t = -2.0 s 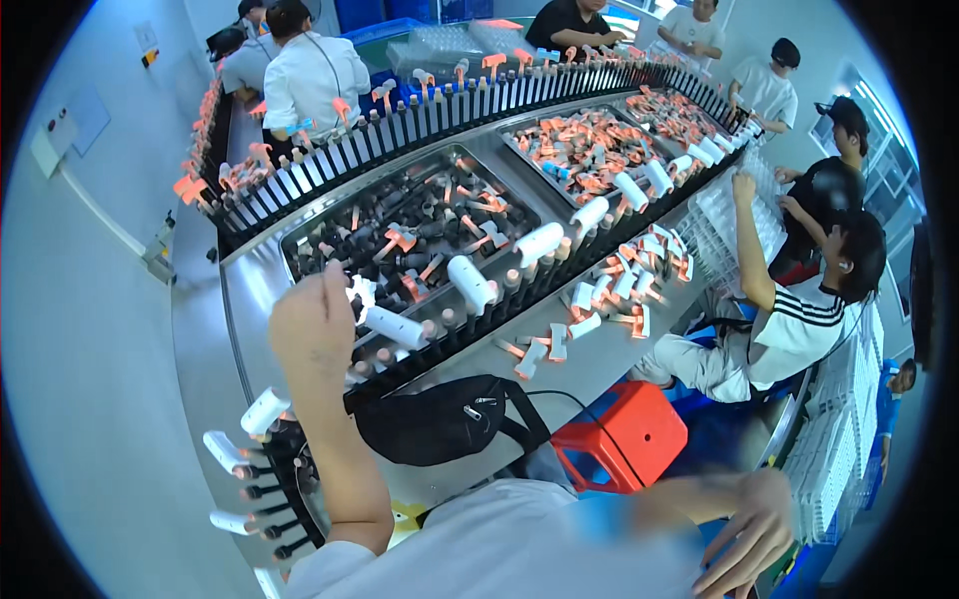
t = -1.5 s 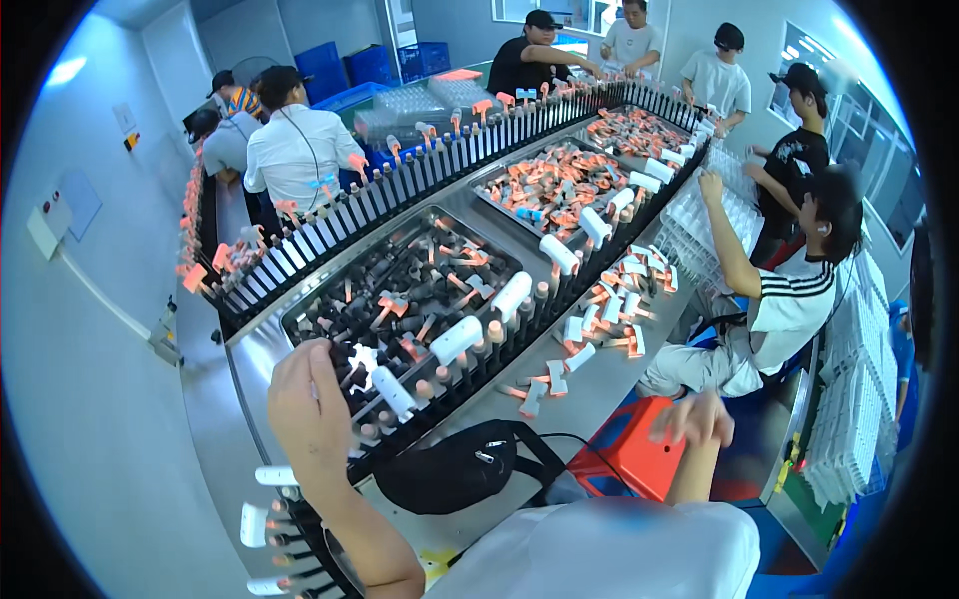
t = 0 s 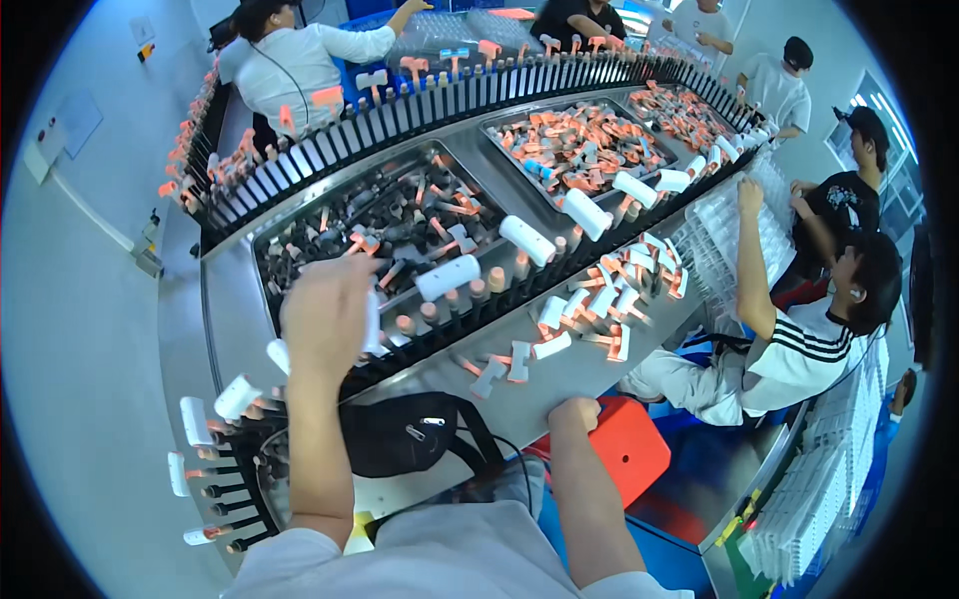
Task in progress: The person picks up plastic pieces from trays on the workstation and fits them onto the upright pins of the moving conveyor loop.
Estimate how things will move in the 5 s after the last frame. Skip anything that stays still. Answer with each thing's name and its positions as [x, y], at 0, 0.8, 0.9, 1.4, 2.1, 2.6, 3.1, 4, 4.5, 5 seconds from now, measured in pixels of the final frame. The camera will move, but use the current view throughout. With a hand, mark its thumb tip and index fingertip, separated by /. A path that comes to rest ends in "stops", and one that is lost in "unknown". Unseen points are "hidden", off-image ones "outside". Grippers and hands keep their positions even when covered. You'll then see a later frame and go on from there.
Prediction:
left hand: [360, 275]/[366, 268] [419, 255]/[405, 277] [408, 248]/[392, 270] [433, 209]/[422, 240] [468, 239]/[451, 260] [434, 278]/[421, 295] [338, 312]/[334, 331] [340, 458]/[348, 469] stops
right hand: [593, 413]/[574, 406] [579, 403]/[573, 408] [580, 393]/[574, 402] [582, 402]/[576, 406] [580, 402]/[573, 405] [581, 403]/[575, 406] [592, 398]/[589, 398] [269, 286]/[274, 275] [354, 231]/[367, 227] [442, 202]/[455, 201]

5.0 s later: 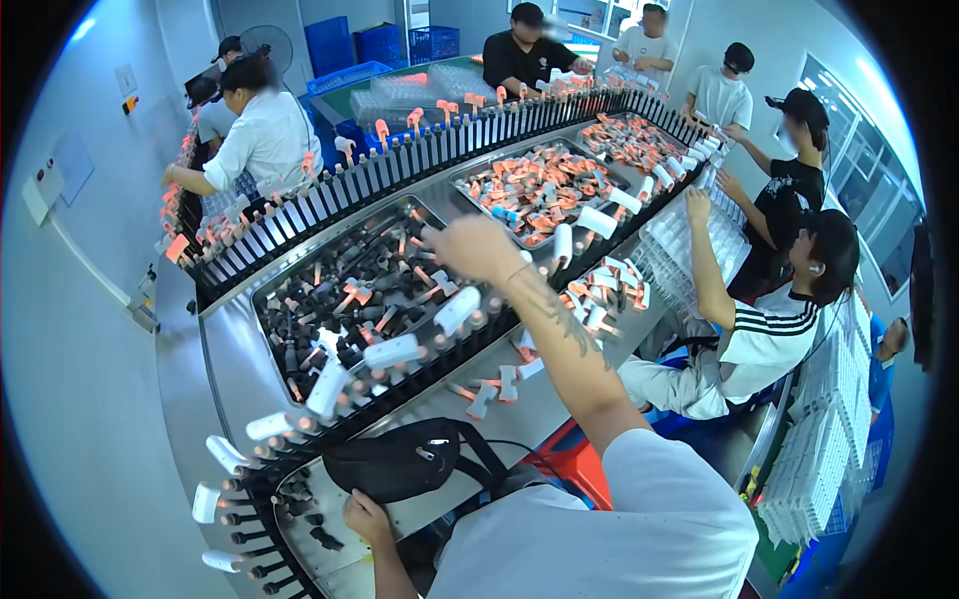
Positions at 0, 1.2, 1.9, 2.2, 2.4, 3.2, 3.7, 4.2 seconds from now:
left hand: [356, 491]/[365, 502] [357, 509]/[343, 496] stops
right hand: [433, 246]/[443, 244] [485, 233]/[492, 248] [486, 209]/[506, 223] [473, 208]/[495, 229] [509, 222]/[530, 230] [512, 169]/[527, 186] [520, 205]/[530, 224] [505, 190]/[520, 208]

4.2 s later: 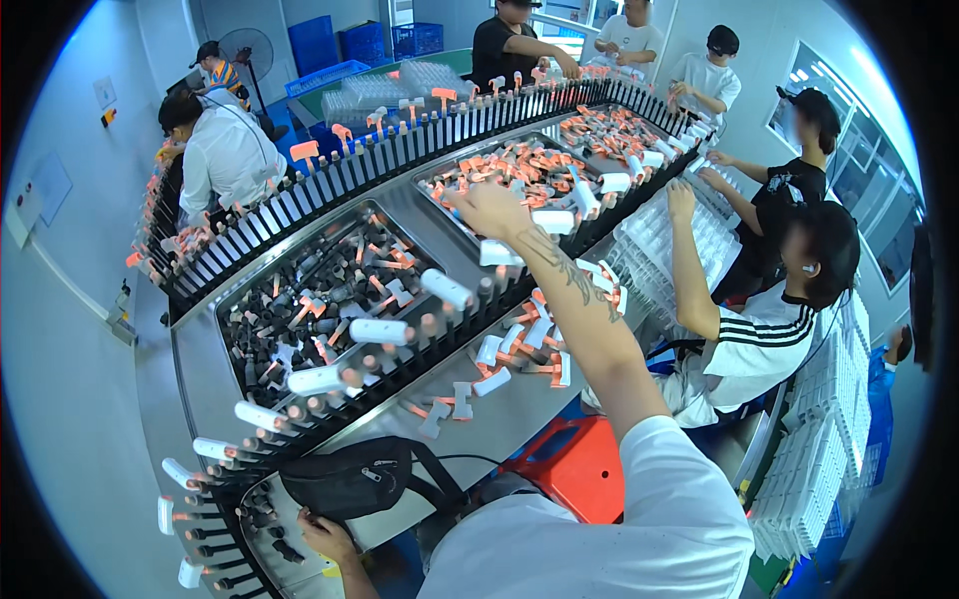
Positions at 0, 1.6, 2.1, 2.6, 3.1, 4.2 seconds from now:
right hand: [446, 190]/[469, 208] [504, 169]/[499, 202] [478, 192]/[481, 177] [485, 189]/[489, 167] [495, 142]/[492, 120] [491, 138]/[499, 107]

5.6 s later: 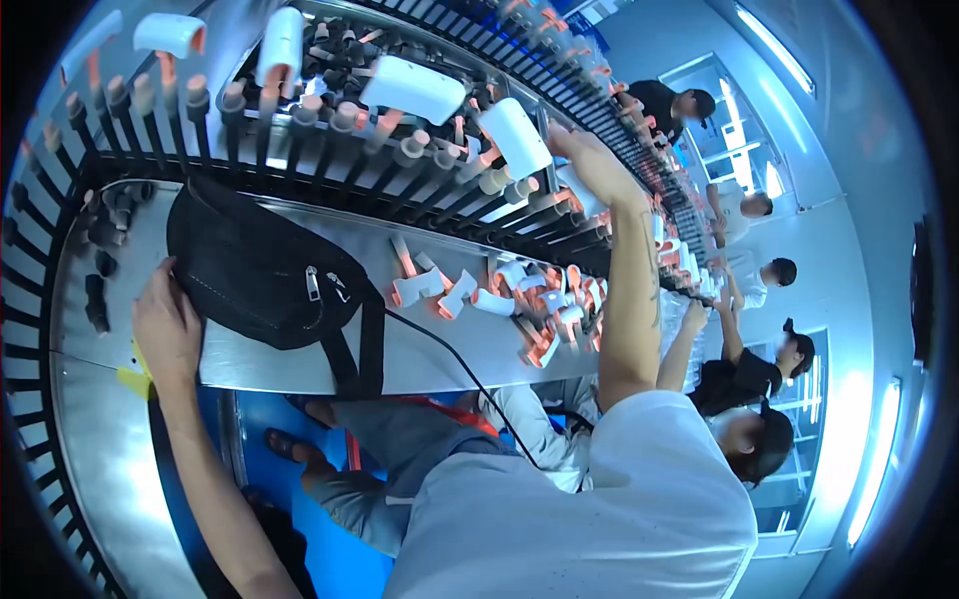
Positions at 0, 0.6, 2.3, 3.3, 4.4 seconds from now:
left hand: [171, 284]/[167, 259] [499, 261]/[535, 224] [600, 188]/[578, 177] [647, 260]/[661, 193] [648, 273]/[669, 220]
right hand: [554, 125]/[542, 150] [454, 251]/[468, 201] [699, 325]/[700, 321] [690, 327]/[692, 322] [697, 317]/[702, 312]

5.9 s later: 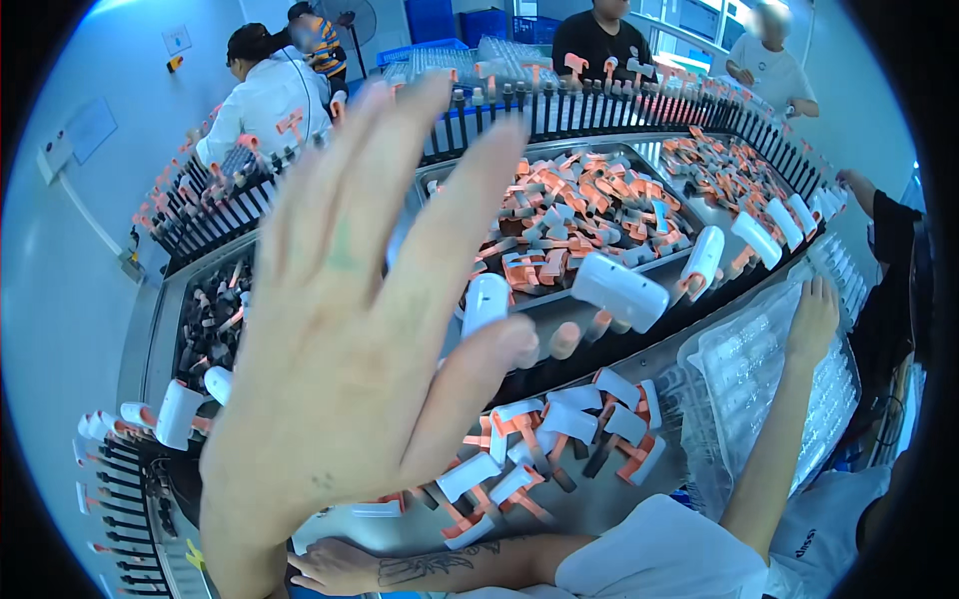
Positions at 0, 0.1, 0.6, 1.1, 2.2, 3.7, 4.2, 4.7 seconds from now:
left hand: [494, 337]/[493, 180] [466, 315]/[445, 152] [525, 413]/[518, 252] [533, 419]/[550, 202] [517, 463]/[550, 323] [438, 378]/[481, 256] [494, 384]/[454, 298] outside
right hand: [800, 299]/[804, 287] [803, 284]/[800, 273] [807, 292]/[807, 293] [812, 285]/[811, 279] [809, 288]/[808, 274] [807, 285]/[808, 274] [799, 283]/[801, 270] [410, 583]/[375, 585]

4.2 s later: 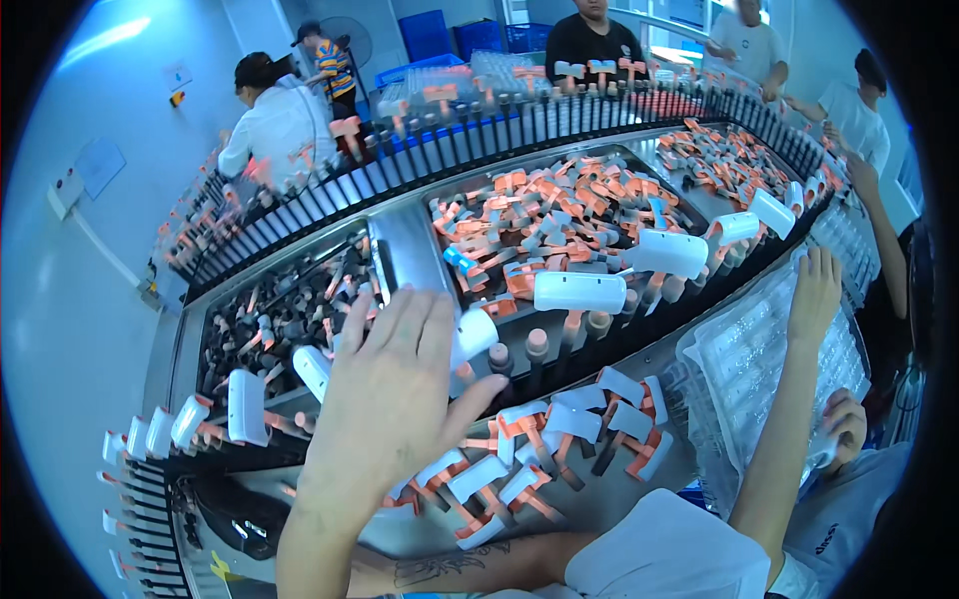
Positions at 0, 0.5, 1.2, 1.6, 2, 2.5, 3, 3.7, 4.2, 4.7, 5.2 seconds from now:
left hand: [485, 382]/[443, 304] outside outside outside outside outside outside outside stops
right hand: [808, 266]/[809, 253] [420, 578]/[386, 580] [180, 286]/[235, 253] [182, 237]/[250, 230] [222, 224]/[297, 235] [307, 271]/[366, 276] [286, 290]/[336, 291] [366, 202]/[414, 211] [391, 250]/[435, 283] [382, 184]/[442, 215] [438, 194]/[501, 215]

